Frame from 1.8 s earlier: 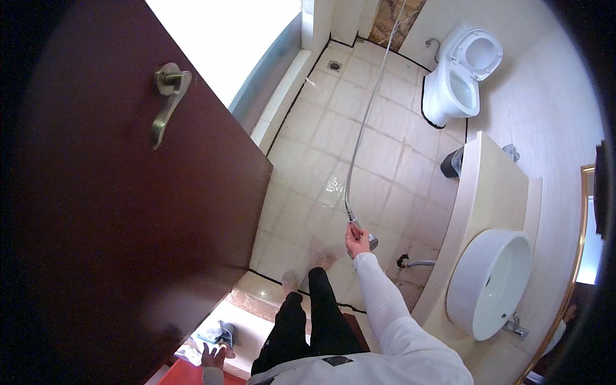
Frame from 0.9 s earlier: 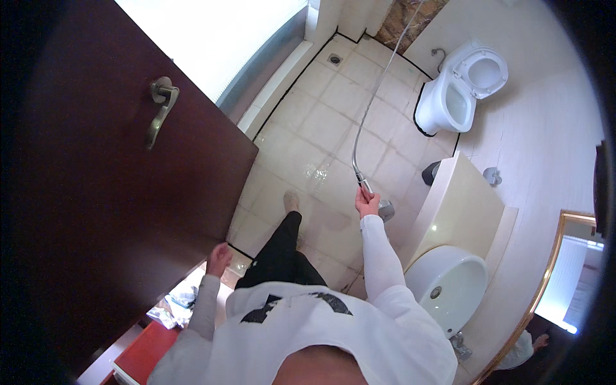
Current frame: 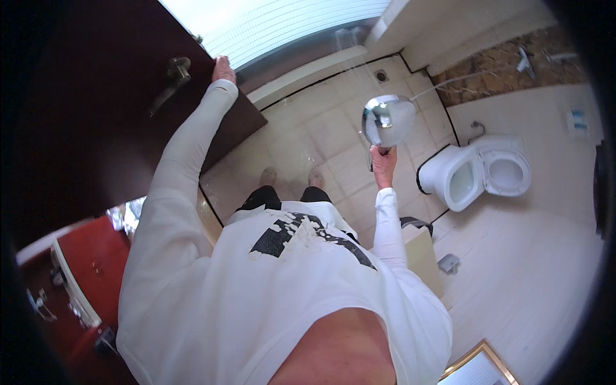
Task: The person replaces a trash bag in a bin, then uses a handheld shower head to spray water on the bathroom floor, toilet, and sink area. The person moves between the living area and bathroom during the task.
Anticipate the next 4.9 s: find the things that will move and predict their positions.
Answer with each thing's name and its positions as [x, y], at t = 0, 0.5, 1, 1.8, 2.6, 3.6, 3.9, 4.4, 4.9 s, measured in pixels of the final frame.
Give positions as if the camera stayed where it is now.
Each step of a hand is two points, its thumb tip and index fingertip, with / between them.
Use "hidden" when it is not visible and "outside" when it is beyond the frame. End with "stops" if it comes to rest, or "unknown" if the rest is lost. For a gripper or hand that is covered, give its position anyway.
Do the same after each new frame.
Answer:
chrome handheld shower head: [387, 127] [326, 85] [188, 79] [139, 110] [260, 114] [320, 154] [316, 146] [414, 147] [409, 224]
dark red wooden door: [125, 120] [158, 212] [183, 299] [186, 304] [168, 295] [153, 206] [126, 188] [116, 166] [126, 133]
left hand: [226, 74]/[222, 69] [278, 192]/[258, 185] [283, 219]/[271, 218] [278, 214]/[272, 212] [277, 221]/[271, 218] [245, 195]/[234, 196] [247, 190]/[221, 190] [253, 200]/[231, 194] [224, 198]/[215, 192]
right hand: [373, 147]/[380, 142] [343, 107]/[346, 93] [219, 80]/[220, 70] [163, 96]/[164, 85] [289, 112]/[283, 105] [338, 155]/[338, 155] [339, 148]/[338, 146] [392, 148]/[398, 152] [394, 204]/[396, 210]

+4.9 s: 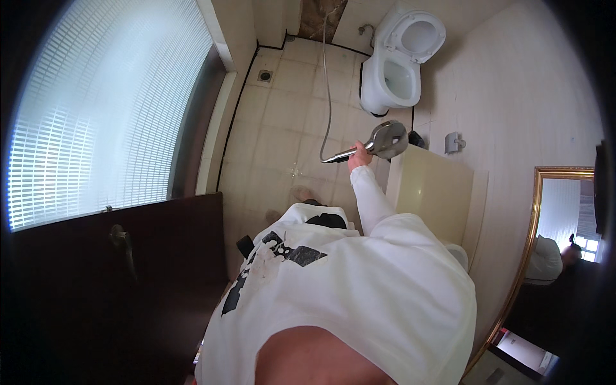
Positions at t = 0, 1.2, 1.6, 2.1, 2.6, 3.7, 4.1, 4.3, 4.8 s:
chrome handheld shower head: [382, 142] [351, 189] [356, 175] [420, 137] [459, 125] [383, 134] [395, 128] [383, 120] [402, 100]
left hand: [237, 259]/[229, 261] [223, 260]/[224, 263] [227, 264]/[223, 263] [230, 251]/[230, 254] [236, 237]/[235, 241] [242, 230]/[242, 235] [246, 239]/[241, 245] [246, 235]/[241, 241] [251, 235]/[244, 241]
right hand: [355, 140]/[362, 143] [332, 178]/[326, 182] [331, 172]/[335, 176] [396, 133]/[399, 136] [434, 118]/[439, 124] [362, 130]/[363, 134] [374, 123]/[375, 127] [363, 118]/[365, 122] [380, 100]/[383, 103]

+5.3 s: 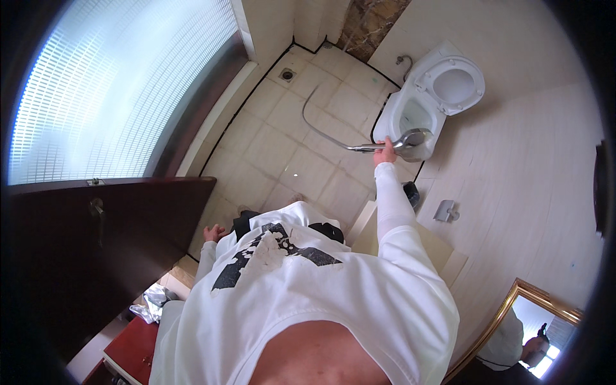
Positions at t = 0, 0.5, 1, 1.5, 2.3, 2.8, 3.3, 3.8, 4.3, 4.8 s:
chrome handheld shower head: [410, 144] [424, 126] [419, 55] outside outside [416, 14] [440, 59] [420, 118] [406, 140] [358, 169]
left hand: [221, 226]/[213, 228] [226, 226]/[217, 228] [231, 225]/[221, 226] [238, 236]/[227, 237] [238, 233]/[228, 236] [236, 232]/[227, 235] [237, 238]/[228, 241] [226, 228]/[219, 231] [216, 229]/[207, 229] [199, 243]/[194, 243]
right hand: [387, 136]/[389, 140] [401, 124]/[405, 126] [397, 66]/[403, 73] [383, 16]/[391, 21] [392, 17]/[402, 19] [398, 29]/[405, 34] [421, 71]/[426, 78] [400, 124]/[403, 130] [382, 144]/[385, 150] [334, 163]/[336, 170]

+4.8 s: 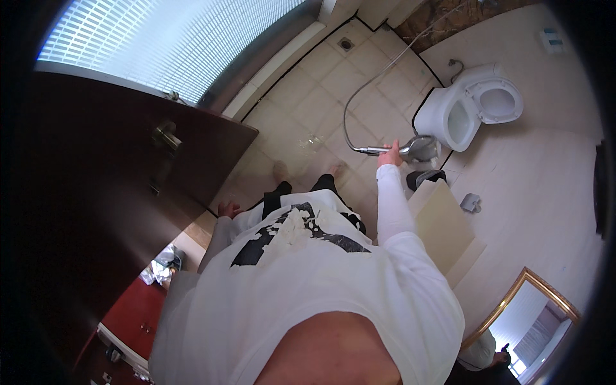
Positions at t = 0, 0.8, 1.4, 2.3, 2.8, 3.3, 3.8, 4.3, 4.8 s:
chrome handheld shower head: [417, 150] [389, 166] [438, 173] [468, 180] [471, 175] [468, 190] [455, 167] [456, 162] [451, 178]
left hand: [232, 201]/[223, 200] [227, 183]/[227, 184] [239, 163]/[231, 159] [274, 128]/[265, 121] [296, 99]/[288, 91] [299, 85]/[293, 78] [298, 77]/[293, 70] [301, 75]/[296, 68] [303, 70]/[300, 63]
right hand: [397, 140]/[396, 146] [366, 148]/[369, 155] [422, 153]/[422, 161] [454, 161]/[452, 166] [456, 160]/[455, 165] [455, 172]/[452, 177] [441, 149]/[438, 153] [441, 142]/[438, 147] [436, 155]/[433, 158]

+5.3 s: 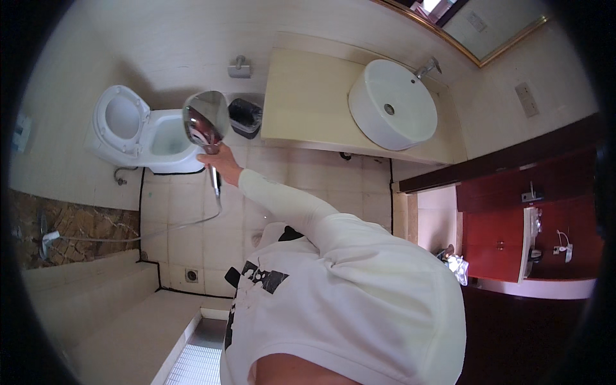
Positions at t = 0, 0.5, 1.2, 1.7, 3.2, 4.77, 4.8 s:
chrome handheld shower head: [207, 123] [180, 99] [110, 63] [120, 132] [87, 284] [70, 268] [70, 268]
left hand: [238, 290]/[231, 293] [238, 289]/[239, 290] [261, 293]/[263, 293] [265, 296]/[268, 293] [295, 265]/[297, 262] [299, 271]/[299, 267] [299, 271]/[299, 267]
right hand: [199, 157]/[205, 151] [172, 136]/[176, 131] [116, 95]/[124, 85] [131, 153]/[134, 147] [101, 277]/[99, 271] [87, 269]/[84, 259] [88, 269]/[84, 259]

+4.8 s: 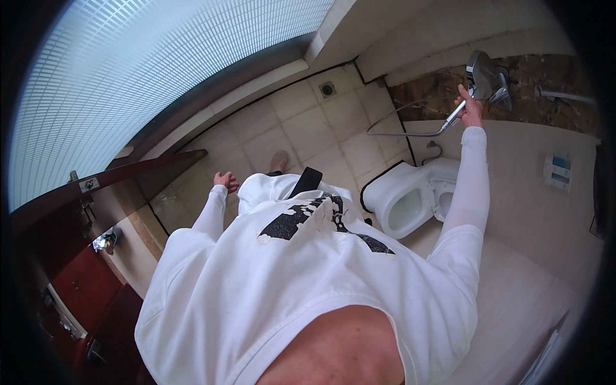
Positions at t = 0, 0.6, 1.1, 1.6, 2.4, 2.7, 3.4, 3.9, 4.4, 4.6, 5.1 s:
chrome handheld shower head: [481, 79] [467, 54] [468, 63] [466, 89] [462, 65] [457, 59] [406, 46] [397, 89] [433, 156] [437, 170] [419, 212]
left hand: [226, 170]/[227, 173] [228, 173]/[232, 177] [231, 169]/[228, 172] [231, 166]/[225, 168] [232, 176]/[226, 177] [234, 174]/[225, 175] [230, 171]/[219, 173] [227, 173]/[218, 175] [227, 160]/[231, 163] [241, 128]/[245, 130] [256, 123]/[254, 122]
right hand: [460, 84]/[464, 91] [452, 63]/[457, 69] [454, 73]/[459, 80] [452, 94]/[455, 102] [447, 74]/[451, 81] [443, 69]/[446, 75] [397, 69]/[406, 76] [386, 110]/[391, 110] [411, 161]/[413, 166] [412, 173]/[415, 178] [405, 200]/[401, 206]

